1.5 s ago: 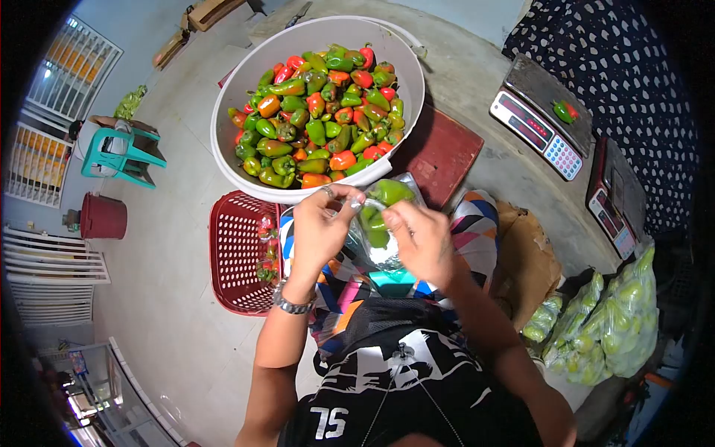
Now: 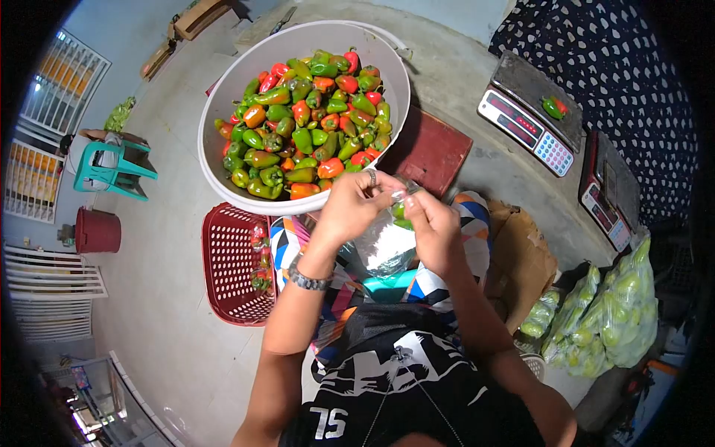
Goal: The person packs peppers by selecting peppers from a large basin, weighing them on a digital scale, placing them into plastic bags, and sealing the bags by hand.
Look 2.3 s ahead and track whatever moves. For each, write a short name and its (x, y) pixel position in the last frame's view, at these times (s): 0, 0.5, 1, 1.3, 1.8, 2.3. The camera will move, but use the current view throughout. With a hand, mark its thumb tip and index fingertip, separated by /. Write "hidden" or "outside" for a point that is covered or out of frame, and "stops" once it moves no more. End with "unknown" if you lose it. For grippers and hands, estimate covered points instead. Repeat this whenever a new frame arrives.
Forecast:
clear plastic bag of green peppers: (400, 210) (449, 341) (405, 240) (397, 256) (391, 250) (395, 248)
left hand: (393, 197)/(394, 193) (430, 276)/(443, 278) (407, 221)/(404, 211) (403, 236)/(407, 232) (386, 232)/(392, 227) (387, 230)/(393, 223)
right hand: (408, 199)/(408, 213) (415, 250)/(419, 238) (428, 218)/(419, 212) (423, 247)/(410, 234) (411, 241)/(398, 222) (405, 233)/(406, 238)

